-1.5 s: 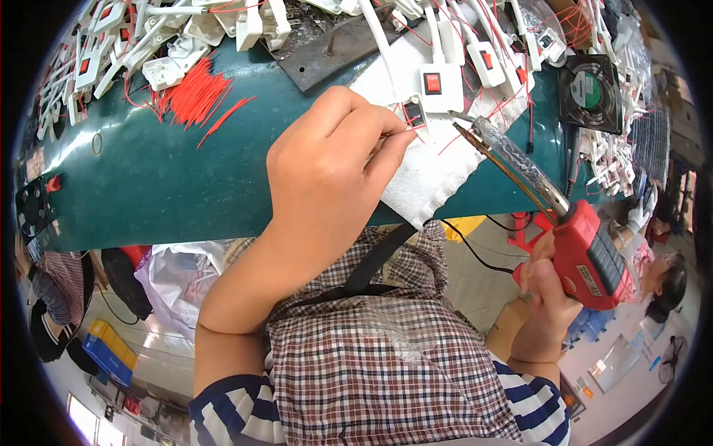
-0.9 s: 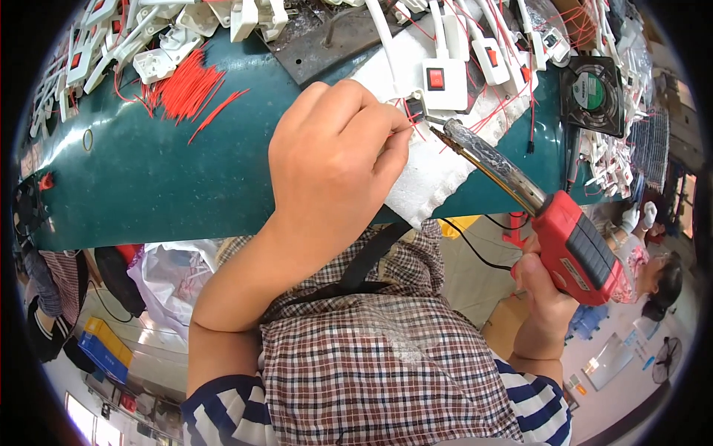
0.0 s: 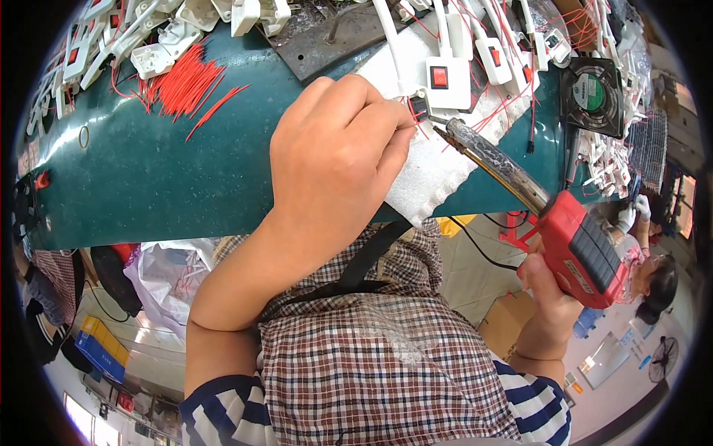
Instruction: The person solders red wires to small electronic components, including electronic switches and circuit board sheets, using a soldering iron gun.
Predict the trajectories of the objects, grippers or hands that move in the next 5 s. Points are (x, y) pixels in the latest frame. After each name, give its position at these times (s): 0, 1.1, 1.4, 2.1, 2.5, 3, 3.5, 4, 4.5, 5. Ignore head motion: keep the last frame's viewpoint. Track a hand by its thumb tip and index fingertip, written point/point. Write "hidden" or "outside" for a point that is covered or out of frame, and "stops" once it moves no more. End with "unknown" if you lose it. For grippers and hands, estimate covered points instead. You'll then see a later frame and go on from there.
red soldering iron gun: (573, 245) (602, 253) (618, 269) (550, 204) (545, 197) (535, 180) (530, 172) (526, 162) (520, 150) (525, 152)
white switch housing with stem and red wires: hidden (414, 123) (542, 132) (446, 135) (404, 136) (355, 139) (344, 146) (330, 134) (335, 140) (351, 133)
right hand: (528, 257)/(545, 229) (563, 252)/(559, 249) (580, 260)/(576, 250) (469, 163)/(514, 141) (434, 169)/(488, 137) (389, 180)/(440, 135) (378, 176)/(423, 133) (382, 165)/(421, 131) (376, 159)/(408, 140) (411, 138)/(422, 145)

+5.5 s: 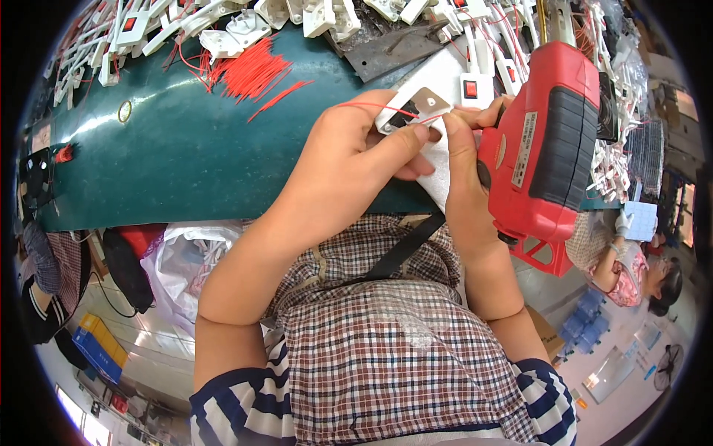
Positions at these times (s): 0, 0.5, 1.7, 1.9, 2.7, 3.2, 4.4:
red soldering iron gun: (545, 134) (555, 106) (523, 106) (523, 101) (591, 158) (557, 124) (582, 154)
white switch housing with stem and red wires: (412, 113) (422, 118) (418, 106) (417, 103) outside outside (550, 155)
left hand: (430, 128)/(430, 116) (445, 121)/(452, 99) (436, 109)/(440, 102) (443, 106)/(441, 103) outside outside (534, 92)/(530, 103)
right hand: (453, 116)/(474, 119) (465, 92)/(483, 88) (436, 122)/(475, 94) (439, 116)/(474, 93) (458, 139)/(498, 114) (448, 107)/(518, 104) (497, 125)/(562, 118)

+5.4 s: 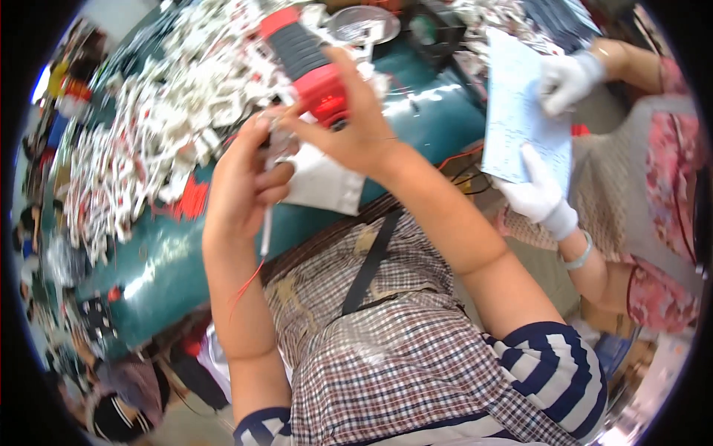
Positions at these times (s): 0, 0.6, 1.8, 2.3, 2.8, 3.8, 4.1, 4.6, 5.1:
red soldering iron gun: (303, 61) (286, 44) (260, 89) (316, 261) (369, 258) (361, 260) (359, 265) (348, 266) (365, 231)
white switch housing with stem and red wires: (278, 139) (260, 131) hidden (273, 113) stops
pale blue circuit board sheet: (529, 111) (529, 111) (529, 111) (529, 111) (524, 106) (509, 102) (522, 102) (521, 91) (516, 97)
left hand: (261, 118)/(284, 123) (253, 113)/(275, 109) (208, 118)/(208, 109) (465, 93)/(444, 96) (492, 113)/(478, 115) (485, 118)/(441, 93) (500, 125)/(455, 94) (490, 127)/(446, 96) (486, 125)/(446, 102)
right hand: (285, 122)/(309, 55) (279, 117)/(301, 39) (280, 176)/(314, 62) (335, 331)/(364, 157) (369, 326)/(381, 192) (362, 311)/(375, 196) (360, 314)/(375, 200) (353, 324)/(363, 206) (349, 310)/(370, 187)

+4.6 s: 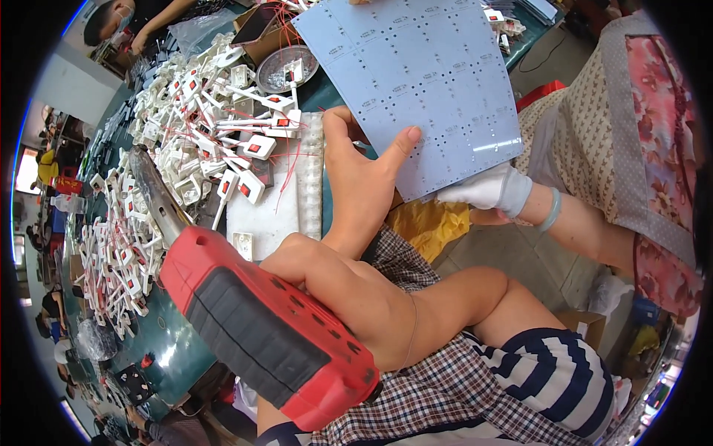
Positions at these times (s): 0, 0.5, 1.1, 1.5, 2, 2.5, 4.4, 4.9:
red soldering iron gun: (262, 318) (273, 288) (466, 201) (404, 66) (320, 51) (324, 26) (386, 238) (389, 242)
pale blue circuit board sheet: (421, 87) (411, 97) (253, 133) (167, 176) (161, 203) (142, 243) (137, 245) (135, 248)
left hand: (415, 132)/(363, 119) (404, 135)/(364, 124) (272, 152)/(246, 158) (174, 210)/(165, 208) (183, 238)/(166, 234) (193, 233)/(174, 231) (200, 232)/(186, 231) unknown
right hand: (289, 359)/(252, 275) (285, 348)/(257, 258) (383, 289)/(377, 205) (387, 95)/(373, 81) (310, 68)/(314, 72) (316, 61)/(314, 50) (354, 272)/(351, 263) (350, 275)/(355, 266)

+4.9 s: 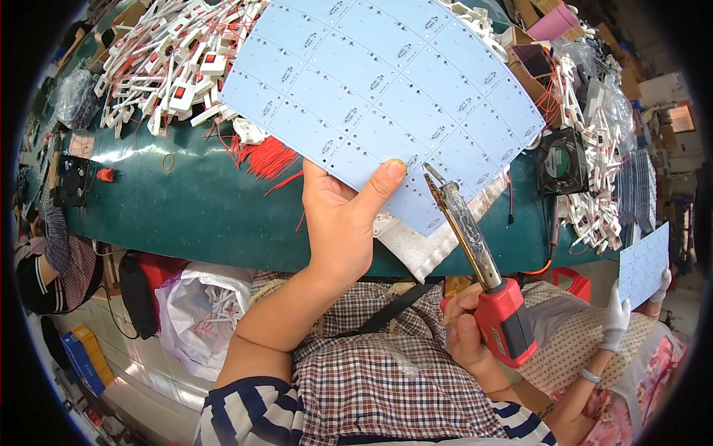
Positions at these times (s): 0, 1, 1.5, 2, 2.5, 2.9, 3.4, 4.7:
red soldering iron gun: (504, 318) (541, 173) (536, 170) (545, 161) (564, 184) (560, 197) (474, 148) (565, 213)
pale blue circuit board sheet: (382, 95) (373, 89) (376, 90) (371, 92) (387, 83) (462, 99) (612, 263) (613, 330)
right hand: (448, 313)/(451, 307) (433, 174)/(530, 153) (433, 175)/(520, 151) (438, 170)/(513, 141) (486, 183)/(532, 160) (497, 195)/(522, 174) (499, 183)/(518, 164) (504, 227)/(519, 189)

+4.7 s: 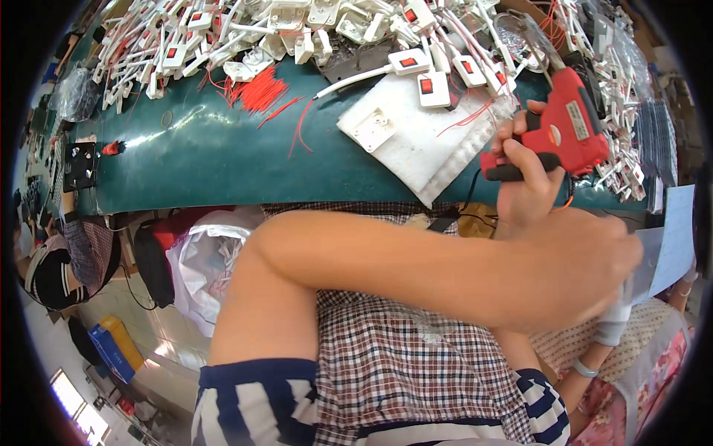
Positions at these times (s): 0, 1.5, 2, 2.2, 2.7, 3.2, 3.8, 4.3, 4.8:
red soldering iron gun: (570, 123) (550, 135) (549, 95) (542, 72) (512, 85) (471, 80) (453, 82) (523, 119) (523, 230)
white switch housing with stem and red wires: (408, 62) (376, 50) (398, 89) (400, 94) (384, 96) (360, 116) (360, 137) (348, 135) (359, 131)
left hand: (594, 281)/(599, 254) (339, 90)/(365, 57) (355, 125)/(384, 90) (351, 141)/(385, 86) (348, 140)/(365, 88) (367, 127)/(354, 109) (368, 146)/(359, 124) (356, 132)/(346, 118) (366, 129)/(352, 115)
right hand: (502, 140)/(514, 100) (490, 164)/(497, 116) (438, 107)/(480, 71) (433, 92)/(470, 65) (424, 107)/(460, 61) (401, 131)/(409, 84) (386, 136)/(405, 93) (525, 149)/(490, 120) (466, 264)/(483, 209)

